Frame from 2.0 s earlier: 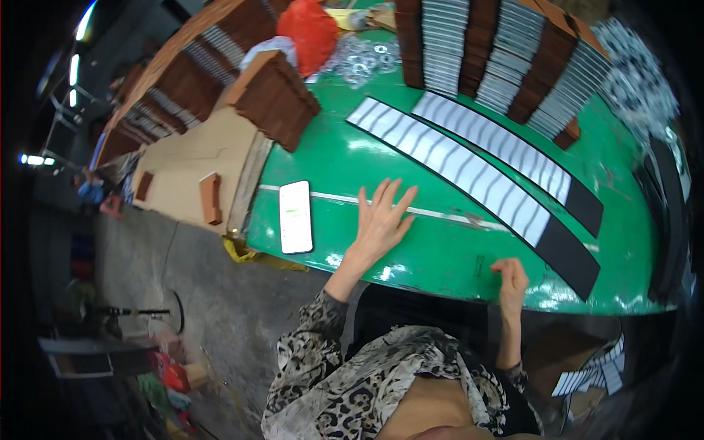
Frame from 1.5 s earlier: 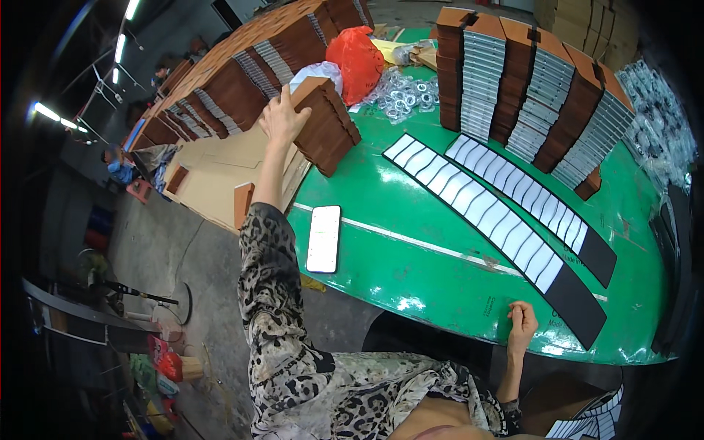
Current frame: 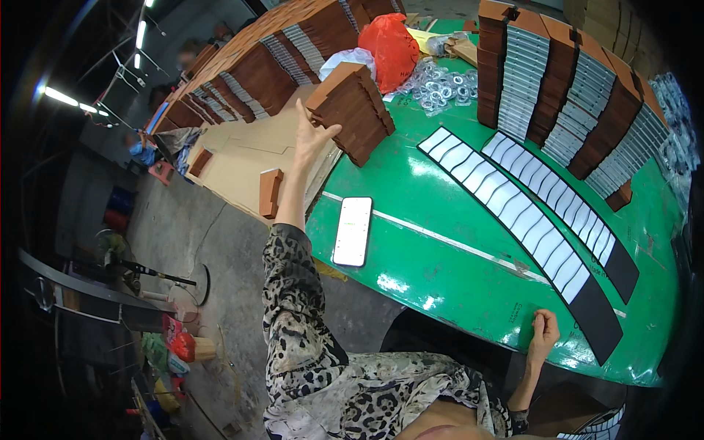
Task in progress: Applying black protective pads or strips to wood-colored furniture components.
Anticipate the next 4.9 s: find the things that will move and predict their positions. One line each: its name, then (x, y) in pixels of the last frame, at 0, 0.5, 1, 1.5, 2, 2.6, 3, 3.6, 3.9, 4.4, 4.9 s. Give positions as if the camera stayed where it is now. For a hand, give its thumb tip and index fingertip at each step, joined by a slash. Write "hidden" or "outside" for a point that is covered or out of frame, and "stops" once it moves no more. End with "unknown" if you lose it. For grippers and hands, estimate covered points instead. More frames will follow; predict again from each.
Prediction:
bunch of wood-colored furniture legs: (336, 87) (335, 86) (342, 87) (341, 86) (347, 87) (498, 278) (516, 294) (492, 295) (496, 298) (500, 298) (490, 294)
left hand: (335, 126)/(300, 99) (336, 123)/(301, 96) (346, 120)/(320, 103) (311, 87)/(323, 104) (331, 99)/(336, 107) (460, 300)/(470, 280) (485, 337)/(478, 297) (463, 315)/(476, 249) (464, 318)/(476, 250) (465, 315)/(472, 251) (454, 319)/(455, 245)
right hand: (540, 316)/(537, 314) (539, 315)/(537, 314) (540, 314)/(538, 311) (539, 312)/(538, 310) (540, 312)/(538, 309) (508, 307)/(528, 273) (505, 315)/(540, 273) (487, 322)/(501, 272) (489, 318)/(516, 269) (533, 309)/(542, 276) (584, 300)/(584, 296)

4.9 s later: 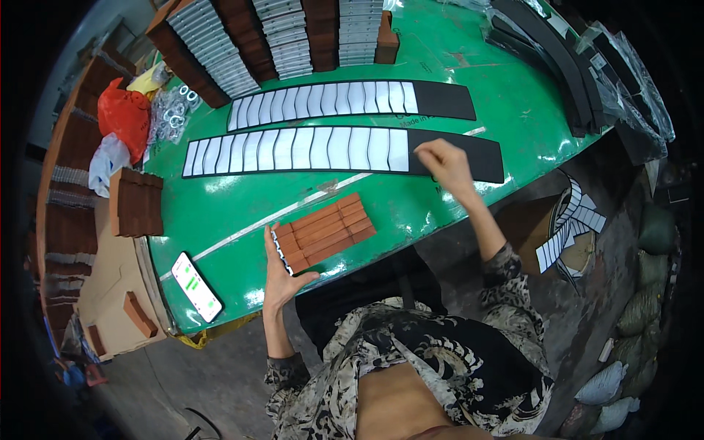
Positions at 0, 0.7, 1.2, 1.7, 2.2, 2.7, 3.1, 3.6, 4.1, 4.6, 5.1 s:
small black protective pad: hidden hidden hidden hidden (409, 144) (420, 149) (426, 146) (432, 207) (414, 213) (387, 214) (371, 240)
left hand: (322, 277)/(265, 224) (421, 244)/(421, 217) (415, 202)/(399, 174) (418, 204)/(400, 175) (415, 199)/(397, 170) (423, 199)/(402, 174) (422, 194)/(402, 169) (429, 232)/(422, 210) (371, 297)/(373, 293) (321, 267)/(317, 261) (359, 265)/(357, 251)
right hand: (422, 155)/(419, 151) (425, 171)/(406, 159) (421, 174)/(406, 160) (424, 174)/(409, 160) (423, 172)/(408, 154) (427, 171)/(422, 155) (428, 158)/(427, 142) (435, 214)/(428, 198) (413, 223)/(410, 205) (392, 223)/(389, 204) (382, 246)/(373, 234)

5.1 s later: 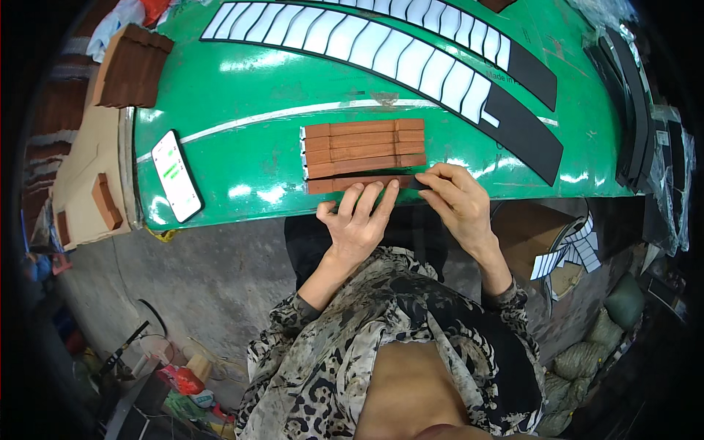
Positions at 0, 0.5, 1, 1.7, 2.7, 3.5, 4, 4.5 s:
small black protective pad: hidden hidden hidden hidden hidden (495, 131) (456, 158) (428, 170)
left hand: (384, 203)/(391, 187) (387, 195)/(400, 185) (387, 195)/(401, 187) (384, 196)/(399, 187) (379, 198)/(402, 190) (377, 202)/(392, 185) (391, 200)/(387, 172) (393, 200)/(397, 171)
right hand: (424, 194)/(423, 176) (424, 195)/(419, 178) (423, 194)/(417, 176) (422, 194)/(416, 176) (423, 194)/(422, 173) (482, 136)/(495, 126) (448, 170)/(454, 150) (425, 185)/(426, 159)

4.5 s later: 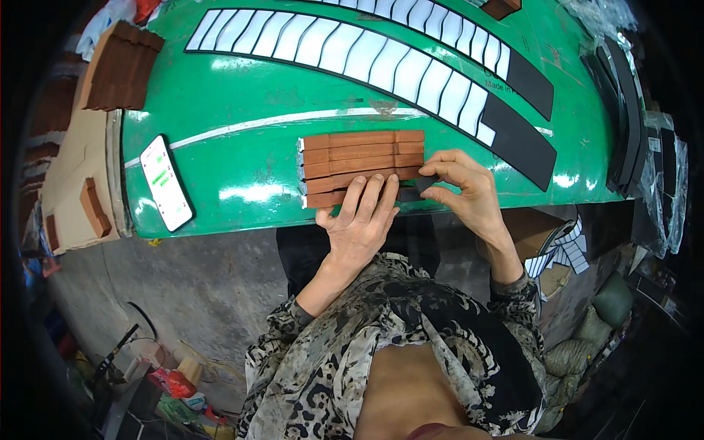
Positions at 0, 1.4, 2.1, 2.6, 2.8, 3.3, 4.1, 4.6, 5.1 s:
small black protective pad: (426, 181) (412, 176) (412, 176) (412, 174) (413, 177) (414, 176) (416, 190) stops
small black protective pad: hidden hidden hidden hidden hidden hidden (494, 120) (504, 116) (427, 171)
right hand: (422, 196)/(424, 170) (420, 190)/(420, 168) (419, 190)/(420, 169) (416, 186)/(419, 167) (416, 188)/(419, 168) (418, 186)/(420, 167) (484, 128)/(491, 116) (501, 119)/(499, 116) (422, 177)/(423, 160)

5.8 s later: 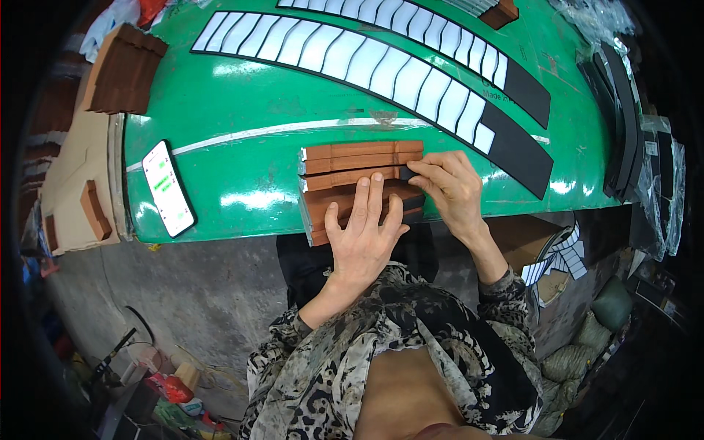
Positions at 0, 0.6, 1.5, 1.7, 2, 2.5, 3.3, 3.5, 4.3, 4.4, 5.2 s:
small black protective pad: hidden hidden hidden (492, 135) (489, 134) (491, 132) (418, 220) (418, 227) (420, 163) (416, 163) (406, 164)
left hand: (398, 227)/(392, 201) (398, 227)/(392, 201) (403, 215)/(402, 173) (401, 215)/(402, 173) (391, 212)/(392, 172) (392, 210)/(397, 180) (414, 227)/(410, 216) (411, 236)/(410, 219) (397, 203)/(383, 160) (398, 207)/(384, 164) (401, 209)/(385, 169)

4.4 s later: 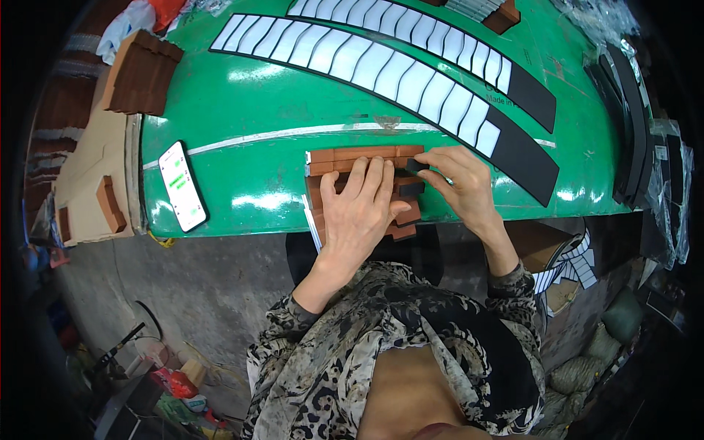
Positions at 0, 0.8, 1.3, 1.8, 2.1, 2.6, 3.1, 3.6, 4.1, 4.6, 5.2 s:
left hand: (400, 208)/(386, 166) (404, 211)/(387, 171) (402, 211)/(387, 171) (400, 209)/(387, 169) (398, 206)/(391, 167) (397, 209)/(400, 174) (396, 209)/(401, 173) unknown
right hand: (423, 175)/(422, 157) (421, 174)/(416, 158) (420, 174)/(415, 158) (425, 168)/(423, 150) (455, 165)/(455, 153) (425, 176)/(423, 160) (423, 178)/(423, 161) (424, 175)/(422, 159) (425, 175)/(424, 159) (423, 175)/(424, 160) (479, 137)/(485, 122)

